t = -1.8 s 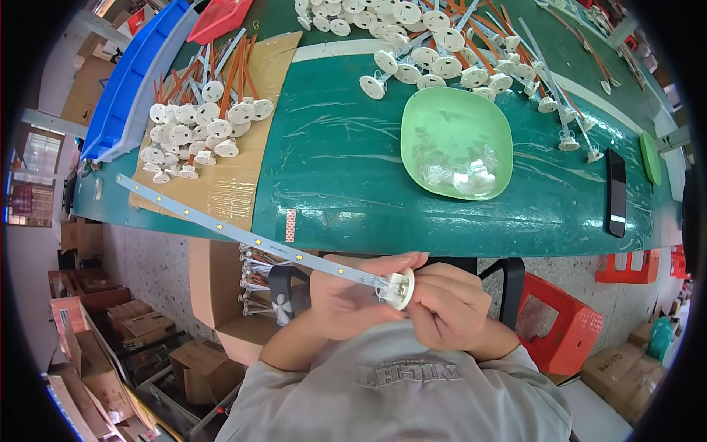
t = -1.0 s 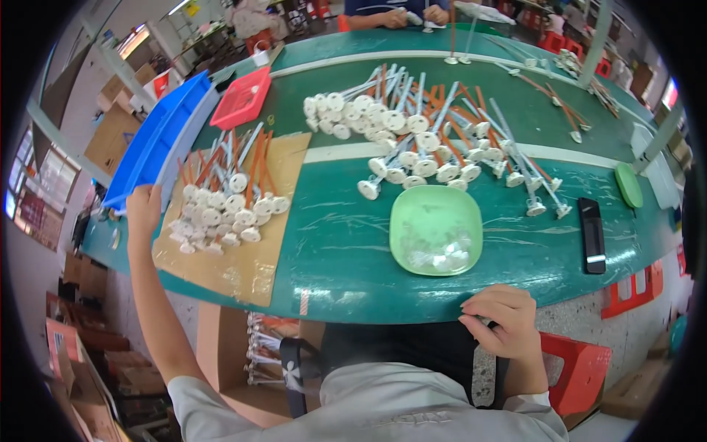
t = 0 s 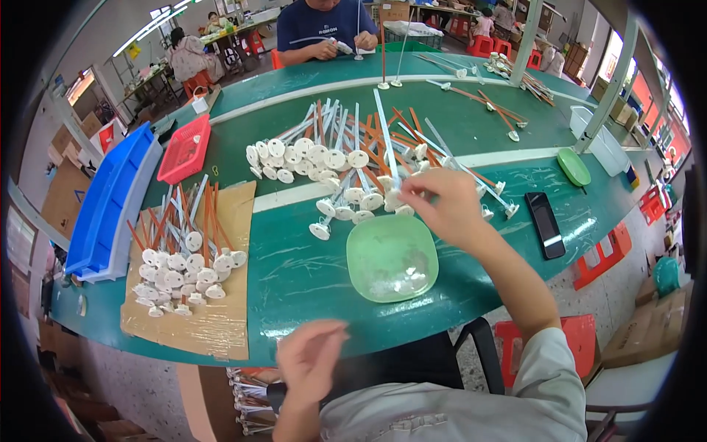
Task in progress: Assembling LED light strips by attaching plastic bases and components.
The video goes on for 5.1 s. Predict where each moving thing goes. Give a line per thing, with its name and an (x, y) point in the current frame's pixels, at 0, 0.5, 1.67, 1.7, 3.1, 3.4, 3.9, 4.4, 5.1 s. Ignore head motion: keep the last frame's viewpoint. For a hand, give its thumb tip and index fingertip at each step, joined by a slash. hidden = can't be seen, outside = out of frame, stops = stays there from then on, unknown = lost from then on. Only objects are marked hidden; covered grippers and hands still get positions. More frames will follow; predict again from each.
LED strip with white round base: (388, 144) (377, 262) (246, 287) (245, 287) (273, 325) (333, 319) (322, 338) (326, 362) (307, 359)
left hand: (338, 336)/(340, 326) (388, 369)/(387, 341) (314, 335)/(298, 320) (314, 331)/(298, 317) (343, 361)/(309, 318) (373, 383)/(361, 318) (418, 381)/(387, 337) (363, 417)/(349, 356) (373, 372)/(337, 345)
right hand: (409, 199)/(411, 191) (414, 352)/(419, 347) (379, 260)/(366, 245) (377, 260)/(365, 247) (397, 344)/(400, 341) (383, 383)/(382, 374) (394, 375)/(400, 367) (381, 377)/(382, 371) (393, 353)/(396, 350)

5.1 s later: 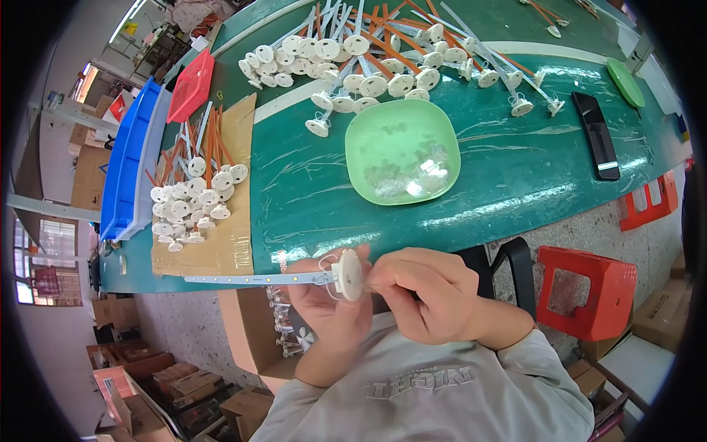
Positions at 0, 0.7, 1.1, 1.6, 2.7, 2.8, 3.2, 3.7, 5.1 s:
LED strip with white round base: (271, 280) (238, 233) (189, 229) hidden (148, 184) stops
LED strip with white round base: (489, 53) (489, 53) (489, 53) (489, 53) (502, 55) (472, 67) (404, 142) (326, 198) (280, 159)
left hand: (357, 300)/(319, 262) (352, 279)/(322, 232) (259, 262)/(239, 231) (119, 201)/(114, 196) (246, 265)/(237, 247) (343, 266)/(342, 250) (420, 320)/(415, 259) (402, 315)/(408, 266) (315, 248)/(323, 219)
right hand: (387, 276)/(385, 274) (404, 310)/(390, 283) (461, 354)/(386, 356) (426, 379)/(377, 390) (521, 150)/(520, 129) (492, 201)/(503, 181) (415, 297)/(433, 285) (410, 302)/(409, 294) (403, 123)/(397, 114)

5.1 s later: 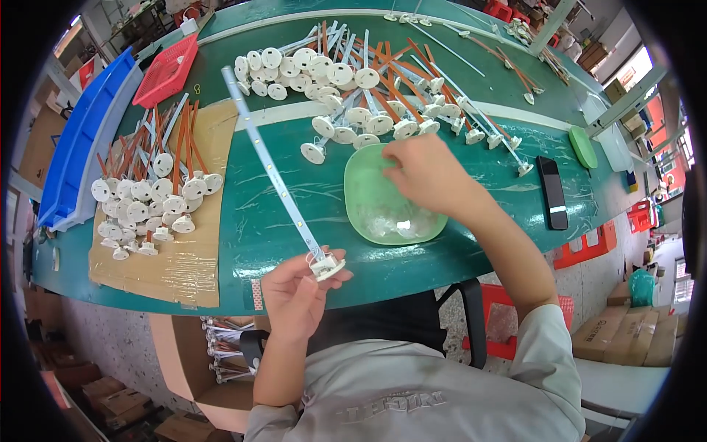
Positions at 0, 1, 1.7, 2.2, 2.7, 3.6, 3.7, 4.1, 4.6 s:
LED strip with white round base: (274, 177) (277, 292) (320, 301) (332, 289) (331, 277) (368, 308) (360, 306) (357, 297) (366, 314)
left hand: (309, 280)/(318, 250) (352, 305)/(339, 264) (373, 318)/(359, 277) (381, 319)/(362, 275) (378, 325)/(361, 282) (378, 357)/(362, 305) (377, 349)/(358, 306) (377, 373)/(368, 322) (383, 377)/(370, 326)
right hand: (398, 164)/(394, 155) (417, 216)/(415, 209) (420, 210)/(421, 202) (438, 207)/(437, 201) (422, 220)/(424, 214) (397, 335)/(406, 326) (393, 333)/(399, 325) (396, 340)/(397, 336) (403, 337)/(408, 338)

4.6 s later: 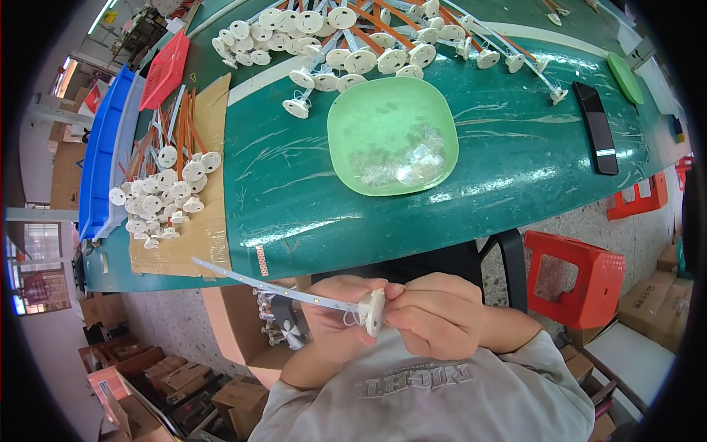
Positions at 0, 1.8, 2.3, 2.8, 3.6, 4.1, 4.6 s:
LED strip with white round base: (285, 292) (116, 174) stops
LED strip with white round base: (526, 62) (526, 62) (526, 62) (526, 62) (500, 39) (564, 126) (375, 148)
right hand: (400, 307)/(399, 311) (526, 208)/(533, 208) (528, 190)/(535, 189) (554, 119)/(557, 116) (543, 92)/(550, 95) (516, 221)/(516, 227) (454, 288)/(461, 278)

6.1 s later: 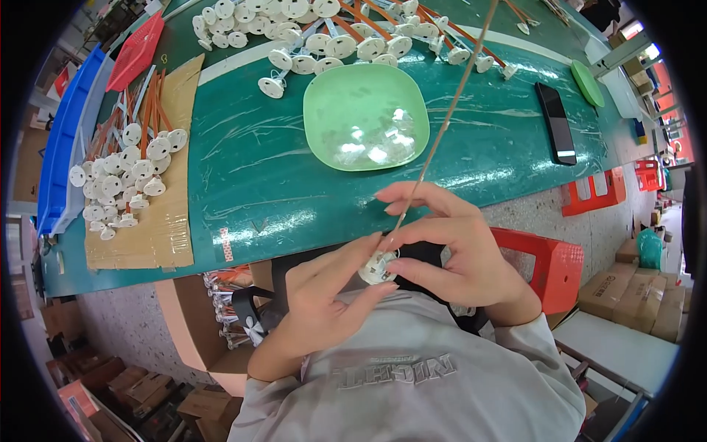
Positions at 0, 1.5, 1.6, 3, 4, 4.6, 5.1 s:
LED strip with white round base: (442, 133) (480, 141) (481, 138) (238, 106) (211, 100) (218, 238) (253, 276)
left hand: (393, 285)/(382, 238) (374, 256)/(349, 228) (374, 255)/(348, 226) (292, 199)/(287, 153) (337, 224)/(307, 168) (349, 277)/(326, 204) (367, 318)/(347, 246)
right hand: (404, 261)/(396, 243) (456, 235)/(461, 222) (426, 251)/(428, 242) (411, 113)/(397, 95) (342, 115)/(334, 102) (370, 261)/(371, 255) (387, 298)/(383, 290)

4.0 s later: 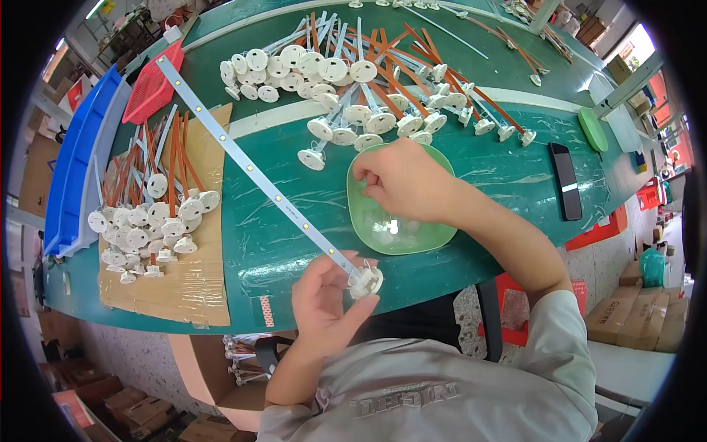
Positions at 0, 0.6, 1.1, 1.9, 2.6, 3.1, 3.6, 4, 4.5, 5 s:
LED strip with white round base: (252, 171) (269, 318) (302, 350) (319, 350) (320, 353) (243, 293) (100, 191) stops
orange-backed LED strip with white base: (498, 108) (498, 108) (498, 108) (498, 108) (498, 108) (498, 108) (498, 108) (498, 108) (511, 121) (551, 213)
left hand: (378, 299)/(353, 250) (396, 349)/(374, 287) (409, 380)/(390, 321) (405, 397)/(402, 338) (403, 415)/(414, 357) (388, 372)/(385, 321) (94, 242)/(95, 242) (95, 242)/(100, 236) (213, 343)/(202, 331) (464, 321)/(460, 318)
right hand: (377, 189)/(370, 176) (411, 334)/(416, 333) (421, 360)/(423, 357) (416, 364)/(422, 366) (424, 373)/(428, 379) (411, 350)/(411, 349) (476, 278)/(481, 277) (511, 167)/(513, 161) (541, 160)/(542, 158) (476, 297)/(486, 287)

